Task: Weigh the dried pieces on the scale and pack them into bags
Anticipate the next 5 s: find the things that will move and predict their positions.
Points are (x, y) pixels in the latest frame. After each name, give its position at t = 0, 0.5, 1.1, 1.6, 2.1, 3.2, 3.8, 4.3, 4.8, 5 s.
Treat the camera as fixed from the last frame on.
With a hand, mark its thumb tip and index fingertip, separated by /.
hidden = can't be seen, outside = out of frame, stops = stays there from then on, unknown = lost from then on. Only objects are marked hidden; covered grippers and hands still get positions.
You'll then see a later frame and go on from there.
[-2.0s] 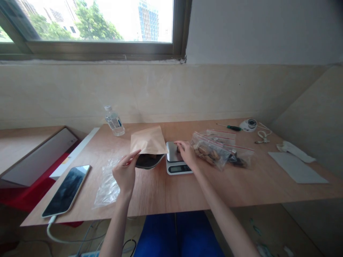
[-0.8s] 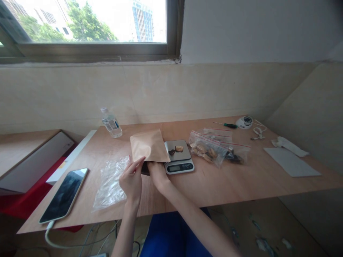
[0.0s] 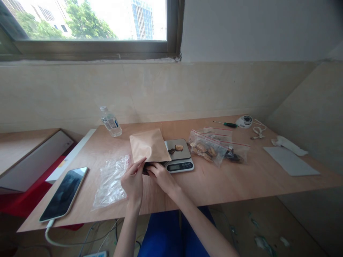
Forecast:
bunch of dark dried peel: hidden (157, 166) (179, 147) (181, 149) (180, 150) (180, 152) (176, 149) stops
right hand: (148, 172)/(144, 169) (168, 173)/(162, 169) (183, 147)/(180, 145) (189, 147)/(187, 145) (186, 154)/(181, 153) (189, 152)/(183, 147) (180, 160)/(173, 156) unknown

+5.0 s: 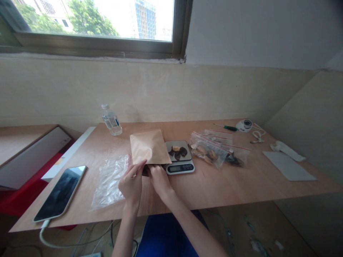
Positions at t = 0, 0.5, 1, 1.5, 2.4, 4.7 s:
bunch of orange-brown dried peel: hidden (161, 171) (171, 156) stops
left hand: (142, 165)/(144, 160) (138, 159)/(139, 156) (135, 160)/(137, 156) (135, 160)/(137, 156) (135, 160)/(137, 156) (139, 166)/(141, 161)
right hand: (150, 168)/(144, 164) (165, 178)/(161, 169) (177, 159)/(170, 152) (178, 158)/(174, 155) (178, 160)/(172, 157) (141, 160)/(136, 156)

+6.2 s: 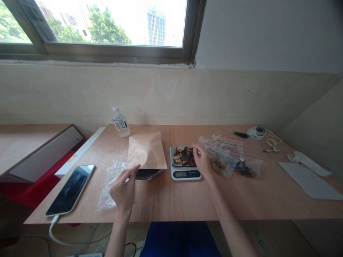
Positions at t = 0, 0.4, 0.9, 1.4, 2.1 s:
left hand: (137, 169)/(138, 165) (138, 170)/(139, 166) (136, 170)/(138, 166) (141, 176)/(142, 171) (144, 169)/(145, 165)
right hand: (194, 148)/(190, 146) (180, 166)/(172, 162) (156, 188)/(145, 183) (137, 168)/(134, 162) (158, 175)/(150, 169)

